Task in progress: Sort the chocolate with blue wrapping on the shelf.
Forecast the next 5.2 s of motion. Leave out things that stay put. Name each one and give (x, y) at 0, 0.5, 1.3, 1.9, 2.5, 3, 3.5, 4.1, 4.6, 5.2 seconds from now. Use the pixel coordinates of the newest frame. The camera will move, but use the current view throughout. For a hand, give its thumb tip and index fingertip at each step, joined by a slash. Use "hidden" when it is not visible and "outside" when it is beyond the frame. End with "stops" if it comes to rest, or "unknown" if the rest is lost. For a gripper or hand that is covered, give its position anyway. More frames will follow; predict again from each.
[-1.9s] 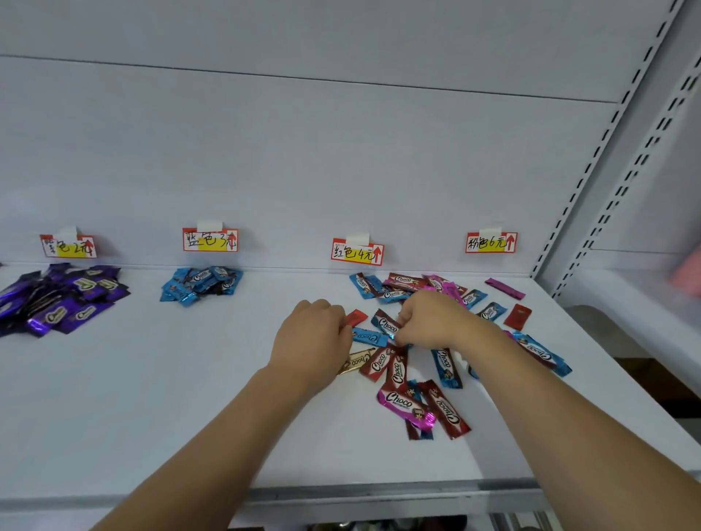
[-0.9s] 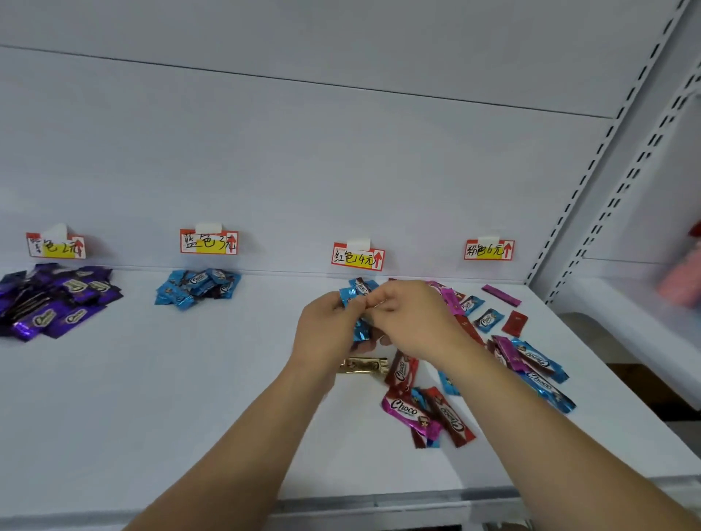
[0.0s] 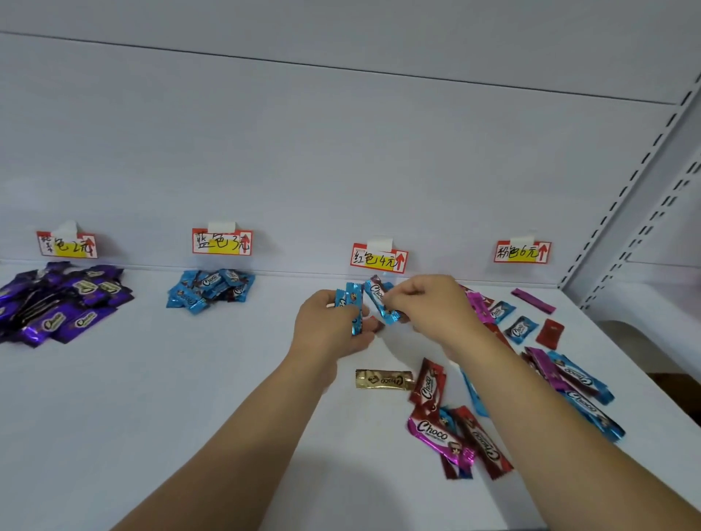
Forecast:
blue chocolate packet: (342, 299) (348, 287) (309, 306) (190, 285) hidden hidden hidden hidden hidden hidden
blue chocolate packet: (355, 301) (357, 289) (314, 310) hidden hidden hidden hidden hidden hidden hidden
blue chocolate packet: (380, 299) (363, 307) (322, 321) (207, 285) hidden hidden hidden hidden hidden hidden
blue chocolate packet: hidden (394, 294) (372, 321) (226, 308) (241, 298) (195, 312) stops
blue chocolate packet: (418, 309) (418, 309) (418, 309) (418, 309) (418, 309) (413, 313) (409, 317) (421, 323) (434, 344) (468, 328)
blue chocolate packet: (474, 394) (474, 394) (474, 394) (474, 394) (474, 394) (474, 394) (474, 394) (474, 394) (473, 382) (482, 350)
left hand: (359, 313)/(356, 301) (360, 289)/(362, 293) (317, 317)/(317, 308) (211, 288)/(202, 290) (201, 296)/(195, 282) (336, 317)/(324, 290) (390, 335)/(377, 328) (424, 329)/(410, 336) (431, 336)/(425, 335) (476, 331)/(467, 323)
right hand: (387, 299)/(384, 301) (410, 291)/(408, 303) (365, 328)/(371, 314) (248, 305)/(234, 301) (238, 310)/(258, 281) (382, 329)/(391, 304) (424, 322)/(420, 319) (425, 341)/(433, 351) (460, 385)/(487, 391) (519, 349)/(536, 376)

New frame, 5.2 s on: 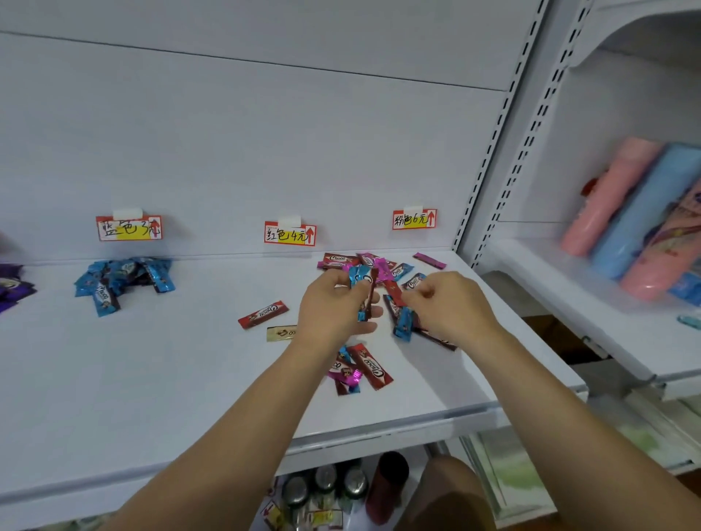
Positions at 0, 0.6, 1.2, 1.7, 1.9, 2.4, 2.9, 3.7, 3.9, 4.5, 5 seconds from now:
blue chocolate packet: (357, 278) (361, 293) (394, 291) (342, 286) (252, 286) (76, 266) hidden hidden hidden hidden hidden
blue chocolate packet: (367, 293) (374, 301) (404, 300) (354, 294) (272, 290) (108, 268) hidden hidden hidden hidden hidden
blue chocolate packet: (404, 322) (398, 304) (410, 309) (366, 301) (284, 307) (123, 287) hidden hidden hidden hidden hidden
blue chocolate packet: hidden hidden (454, 326) (397, 296) (294, 293) (131, 267) (133, 276) hidden hidden hidden hidden
left hand: (365, 280)/(359, 276) (374, 299)/(373, 295) (410, 300)/(409, 293) (364, 296)/(361, 290) (284, 301)/(284, 292) (109, 278)/(110, 273) (106, 279)/(103, 282) (283, 300)/(270, 290) (344, 305)/(332, 282) (422, 317)/(407, 301) (425, 279)/(418, 293)
right hand: (405, 294)/(419, 313) (415, 312)/(413, 321) (452, 339)/(458, 337) (405, 302)/(402, 292) (316, 302)/(305, 283) (166, 272)/(145, 259) (139, 293)/(164, 270) (312, 309)/(331, 281) (389, 307)/(399, 289) (447, 313)/(458, 316) (463, 301)/(447, 301)

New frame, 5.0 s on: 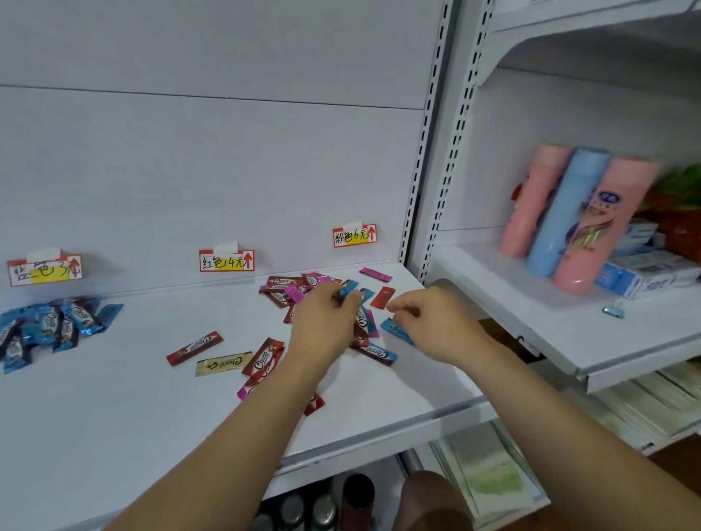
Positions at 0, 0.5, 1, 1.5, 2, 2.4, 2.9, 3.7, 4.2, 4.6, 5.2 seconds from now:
blue chocolate packet: (396, 331) (396, 315) (331, 318) (313, 329) (258, 308) (246, 311) (47, 326) hidden hidden hidden hidden
blue chocolate packet: (376, 353) (376, 353) (375, 347) (351, 317) (278, 337) (267, 338) (84, 349) hidden hidden hidden hidden
blue chocolate packet: hidden hidden hidden hidden (329, 323) (306, 326) (126, 332) (72, 333) hidden hidden hidden
pink Choco packet: (269, 398) (269, 398) (269, 398) (269, 398) (269, 398) (269, 398) (269, 398) (269, 398) (269, 398) (264, 395) (256, 390)
left hand: (358, 296)/(352, 311) (343, 303)/(344, 303) (337, 308)/(329, 305) (316, 323)/(318, 319) (279, 315)/(271, 315) (272, 329)/(264, 323) (89, 338)/(84, 340) (22, 327)/(21, 323) (192, 353)/(187, 349) (281, 379)/(267, 367) (259, 370)/(256, 356)
right hand: (399, 314)/(386, 315) (395, 312)/(397, 317) (368, 354)/(384, 357) (363, 324)/(364, 325) (320, 327)/(342, 339) (316, 317)/(310, 325) (145, 325)/(122, 314) (73, 335)/(97, 303) (221, 329)/(231, 304) (284, 378)/(290, 351) (279, 398)/(284, 371)

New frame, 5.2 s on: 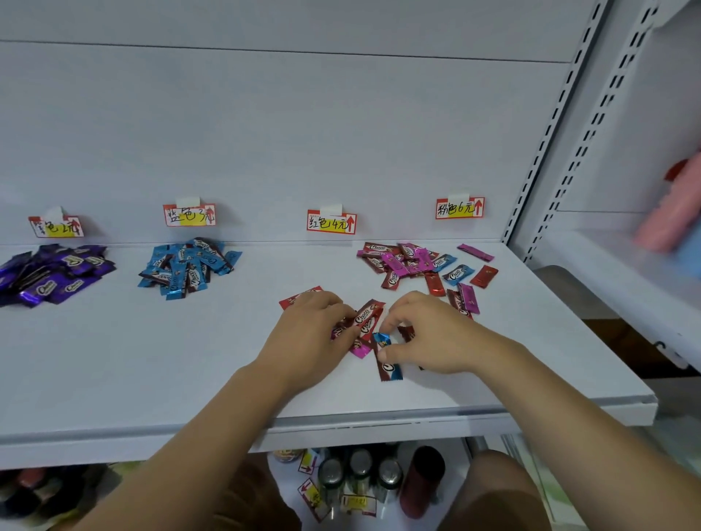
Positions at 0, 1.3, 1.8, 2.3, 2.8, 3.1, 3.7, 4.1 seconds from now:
blue chocolate packet: (387, 356) (413, 272) (391, 241) (361, 250) (305, 252) (178, 258) hidden hidden
blue chocolate packet: (458, 274) (446, 280) (411, 265) (381, 274) (316, 277) (201, 285) hidden hidden
blue chocolate packet: (442, 263) (442, 263) (440, 264) (432, 282) (345, 264) (221, 276) (205, 276) hidden
pink Choco packet: (356, 345) (369, 337) stops
left hand: (358, 328)/(354, 315) (407, 265)/(420, 263) (402, 250)/(403, 247) (376, 254)/(368, 252) (312, 258)/(316, 264) (193, 263)/(174, 256) (183, 259)/(175, 254) (284, 283)/(281, 277)
right hand: (377, 356)/(380, 333) (449, 286)/(449, 281) (450, 258)/(438, 254) (440, 293)/(440, 283) (356, 259)/(343, 257) (233, 275)/(220, 270) (208, 268)/(219, 244) (307, 269)/(314, 248)

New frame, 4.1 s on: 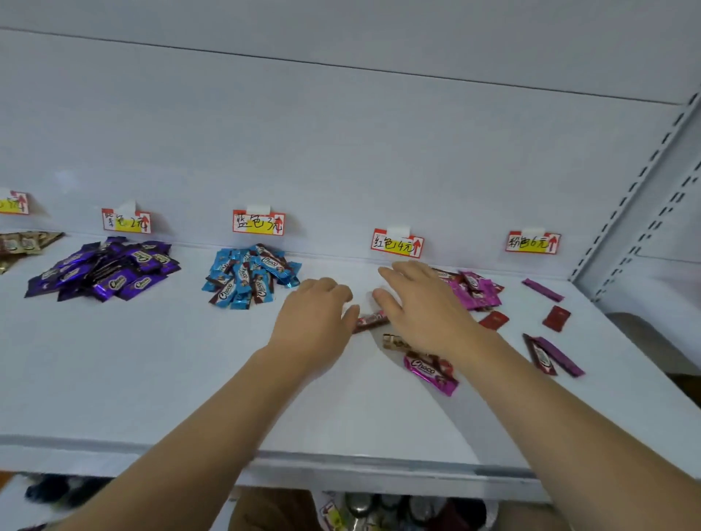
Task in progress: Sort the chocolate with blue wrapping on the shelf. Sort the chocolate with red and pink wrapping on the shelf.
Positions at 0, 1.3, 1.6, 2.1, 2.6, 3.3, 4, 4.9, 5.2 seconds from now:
gold chocolate packet: (396, 343) (436, 334) (403, 338) (434, 326) (425, 313) (345, 304) outside hidden hidden
gold chocolate packet: hidden hidden hidden hidden (475, 296) (375, 284) (12, 260) hidden hidden
left hand: (353, 305)/(346, 296) (421, 324)/(424, 330) (390, 326)/(398, 327) (413, 320)/(422, 318) (415, 315)/(420, 304) (339, 298)/(336, 289) outside (18, 251)/(5, 244) (171, 260)/(149, 242)
right hand: (380, 293)/(383, 270) (452, 333)/(448, 312) (414, 330)/(400, 326) (454, 332)/(465, 343) (474, 307)/(495, 314) (397, 298)/(383, 295) (37, 276)/(19, 271) (74, 260)/(88, 247) (198, 281)/(217, 247)

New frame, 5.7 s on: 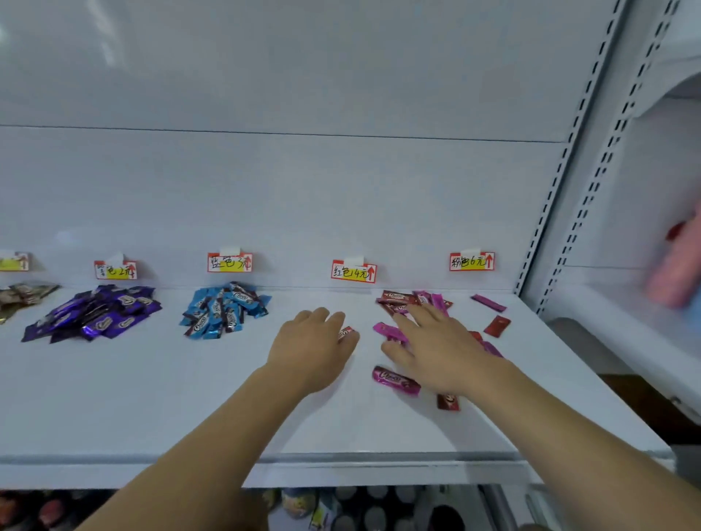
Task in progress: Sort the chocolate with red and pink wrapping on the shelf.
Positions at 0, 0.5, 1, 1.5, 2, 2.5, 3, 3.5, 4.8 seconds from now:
red Choco packet: (448, 401) (448, 401) (448, 401) (448, 401) (463, 417) (490, 410) (511, 425) (484, 397) (445, 360)
slim pink chocolate packet: (489, 303) (489, 303) (489, 303) (489, 303) (460, 318) (494, 339) (494, 339) (494, 339) hidden
small red chocolate packet: (497, 326) (497, 326) (497, 326) (497, 326) (497, 326) (497, 326) (497, 326) (513, 360) hidden
bunch of red and pink chocolate packets: (416, 302) (416, 302) (400, 302) (434, 327) (462, 341) (488, 363) stops
left hand: (353, 333)/(339, 324) (363, 333)/(360, 331) (400, 336)/(377, 323) (450, 362)/(417, 327) (494, 381)/(457, 326) (479, 351)/(453, 328) (463, 382)/(443, 363) (486, 374)/(496, 387) (452, 348)/(455, 351)
right hand: (385, 343)/(397, 315) (405, 323)/(409, 311) (401, 311)/(405, 291) (446, 322)/(434, 310) (476, 345)/(458, 326) (516, 361)/(500, 344) (530, 456)/(518, 433) (536, 365)/(523, 353) (466, 349)/(468, 355)

